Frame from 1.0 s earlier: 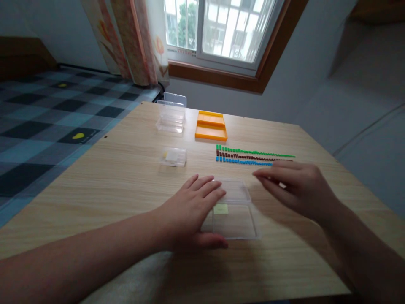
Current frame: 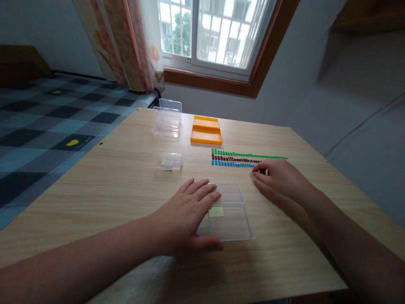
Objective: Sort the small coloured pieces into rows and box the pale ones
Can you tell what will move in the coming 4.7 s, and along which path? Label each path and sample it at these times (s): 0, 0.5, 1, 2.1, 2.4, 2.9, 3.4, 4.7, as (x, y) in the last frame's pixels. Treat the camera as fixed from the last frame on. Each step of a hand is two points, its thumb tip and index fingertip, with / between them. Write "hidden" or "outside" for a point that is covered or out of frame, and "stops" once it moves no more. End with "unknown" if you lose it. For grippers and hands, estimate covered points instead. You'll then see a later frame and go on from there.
clear plastic box with pale yellow label: (223, 212) (223, 213) (223, 214) (223, 213) (224, 213) (223, 212) (223, 209) (218, 203)
tiny pale piece: (251, 173) (230, 214) (231, 215) (224, 210) hidden hidden hidden hidden
left hand: (220, 251)/(221, 198) (220, 252)/(221, 198) (220, 252)/(221, 198) (222, 253)/(221, 198) (222, 253)/(222, 199) (220, 253)/(221, 197) (214, 244)/(221, 179) (209, 217)/(212, 195)
right hand: (256, 173)/(254, 176) (236, 217)/(239, 226) (242, 217)/(239, 227) (233, 215)/(235, 226) (234, 214)/(234, 224) (243, 181)/(235, 170) (239, 175)/(231, 178) (227, 225)/(222, 213)

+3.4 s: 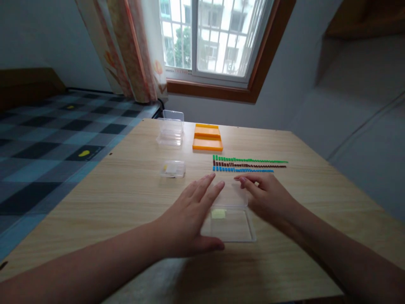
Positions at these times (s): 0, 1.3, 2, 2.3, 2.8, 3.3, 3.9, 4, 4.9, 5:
clear plastic box with pale yellow label: (226, 214) (221, 208) (220, 207) (219, 207) (219, 204) (223, 210) (228, 218) (227, 216) (210, 205) (205, 203)
left hand: (218, 249)/(223, 184) (213, 222)/(214, 200) (212, 223)/(213, 199) (214, 225)/(215, 198) (214, 222)/(212, 196) (220, 233)/(215, 200) (224, 242)/(217, 205) (223, 241)/(218, 205) (154, 141)/(161, 150) (145, 140)/(154, 150)
right hand: (240, 180)/(233, 183) (230, 230)/(225, 218) (229, 228)/(222, 214) (228, 226)/(222, 212) (231, 219)/(227, 196) (235, 222)/(231, 194) (241, 235)/(236, 195) (238, 233)/(234, 194) (222, 221)/(215, 187) (218, 218)/(211, 185)

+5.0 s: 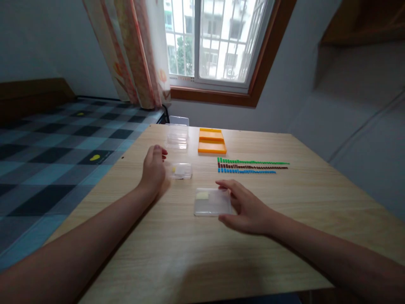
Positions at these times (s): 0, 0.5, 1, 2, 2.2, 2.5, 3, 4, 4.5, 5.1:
clear plastic box with pale yellow label: (213, 202) (187, 192) (181, 188) (178, 183) stops
clear hinged plastic box: (178, 139) (178, 139) (178, 139) (178, 139) (178, 139) (178, 139) (178, 139) (174, 136) (234, 182) (242, 206)
left hand: (156, 144)/(163, 153) (148, 145)/(158, 153) (149, 144)/(159, 153) (142, 144)/(153, 153) (141, 144)/(153, 151) unknown
right hand: (224, 217)/(218, 185) (196, 205)/(194, 187) (188, 203)/(187, 188) (218, 191)/(188, 205) unknown

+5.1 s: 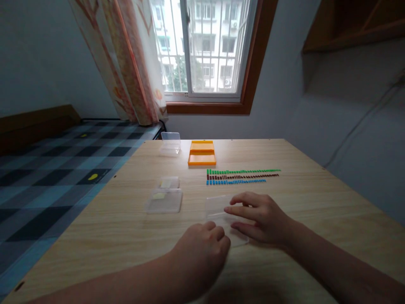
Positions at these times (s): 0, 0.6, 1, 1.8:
left hand: (220, 252)/(220, 253) (215, 255)/(213, 263) (216, 255)/(211, 262) (209, 209)/(212, 205)
right hand: (235, 225)/(227, 213) (224, 235)/(222, 214) (226, 241)/(218, 216) (228, 230)/(215, 220)

